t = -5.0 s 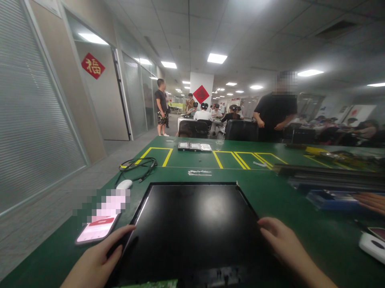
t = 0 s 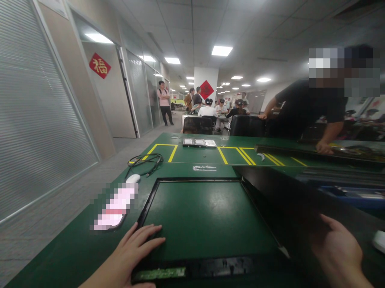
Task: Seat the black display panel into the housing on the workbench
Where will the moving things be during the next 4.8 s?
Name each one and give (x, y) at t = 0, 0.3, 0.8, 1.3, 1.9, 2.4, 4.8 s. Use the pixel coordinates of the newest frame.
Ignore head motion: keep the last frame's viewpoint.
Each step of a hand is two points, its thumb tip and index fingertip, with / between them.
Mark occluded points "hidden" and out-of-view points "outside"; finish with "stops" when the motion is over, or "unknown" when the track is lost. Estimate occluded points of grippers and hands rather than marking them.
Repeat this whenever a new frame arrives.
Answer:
black flat display panel: (289, 206) (288, 205) (284, 202) (284, 202) (284, 202) (284, 198) (194, 208)
left hand: outside/(165, 242) (154, 287)/(165, 242) (152, 286)/(164, 241) outside/(164, 242) (155, 277)/(165, 242) (150, 268)/(161, 236) unknown
right hand: (311, 222)/(323, 214) (307, 220)/(315, 214) (301, 220)/(307, 214) (300, 220)/(306, 214) (300, 219)/(306, 214) (301, 212)/(306, 208) (270, 217)/(269, 216)

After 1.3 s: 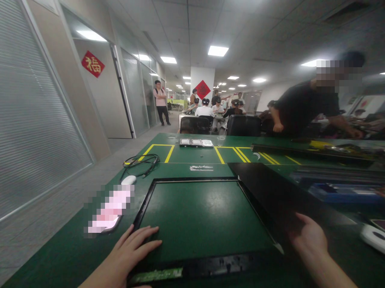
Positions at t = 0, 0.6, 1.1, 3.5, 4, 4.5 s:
black flat display panel: (278, 200) (278, 200) (278, 196) (190, 209) stops
left hand: outside/(161, 244) (151, 278)/(161, 243) (146, 270)/(157, 237) unknown
right hand: (293, 217)/(299, 211) (293, 216)/(299, 211) (294, 209)/(298, 205) (265, 215)/(264, 214) (264, 219)/(262, 217) (263, 219)/(259, 219)

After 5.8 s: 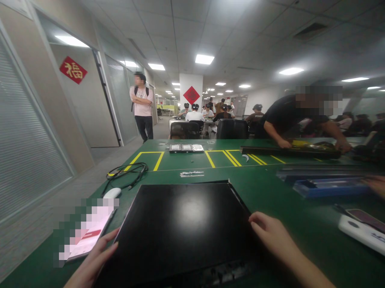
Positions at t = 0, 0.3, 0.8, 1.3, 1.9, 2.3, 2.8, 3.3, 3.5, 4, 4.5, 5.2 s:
left hand: (123, 235)/(122, 223) (115, 239)/(121, 224) (118, 250)/(122, 233) (125, 249)/(125, 233) (122, 245)/(124, 226) (125, 246)/(126, 232) (125, 248)/(127, 234) (118, 277)/(131, 247) (109, 287)/(127, 257) (110, 285)/(132, 263) (114, 275)/(129, 254) (112, 254)/(117, 244)
right hand: (252, 222)/(248, 225) (252, 222)/(249, 226) (252, 221)/(249, 225) (252, 221)/(249, 226) (252, 221)/(249, 225) (251, 221)/(249, 226) (248, 221)/(249, 227) (249, 221)/(249, 226) (249, 220)/(248, 226) (250, 221)/(248, 226) (250, 221)/(249, 227) (255, 216)/(252, 218)

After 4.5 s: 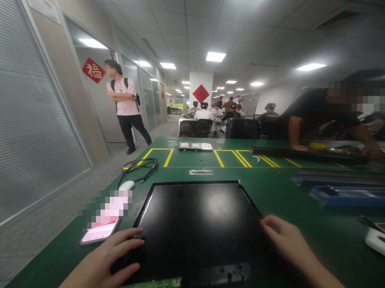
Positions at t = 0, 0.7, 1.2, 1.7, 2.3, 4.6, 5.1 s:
left hand: (130, 262)/(142, 243) (128, 241)/(132, 233) (126, 233)/(131, 227) unknown
right hand: (263, 224)/(261, 230) (269, 220)/(264, 222) (267, 225)/(260, 220) (266, 224)/(260, 221) (270, 228)/(260, 221) unknown

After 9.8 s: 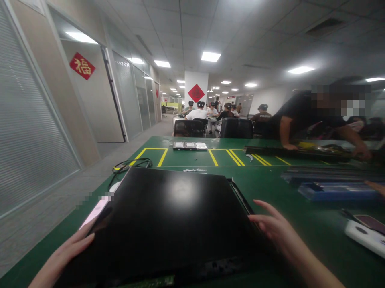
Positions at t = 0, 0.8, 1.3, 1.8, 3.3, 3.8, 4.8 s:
black flat display panel: (171, 210) (181, 214) (184, 215) stops
right hand: (255, 215)/(253, 202) (260, 216)/(260, 213) (259, 215)/(263, 218) (255, 218)/(257, 221) (252, 225)/(250, 228) stops

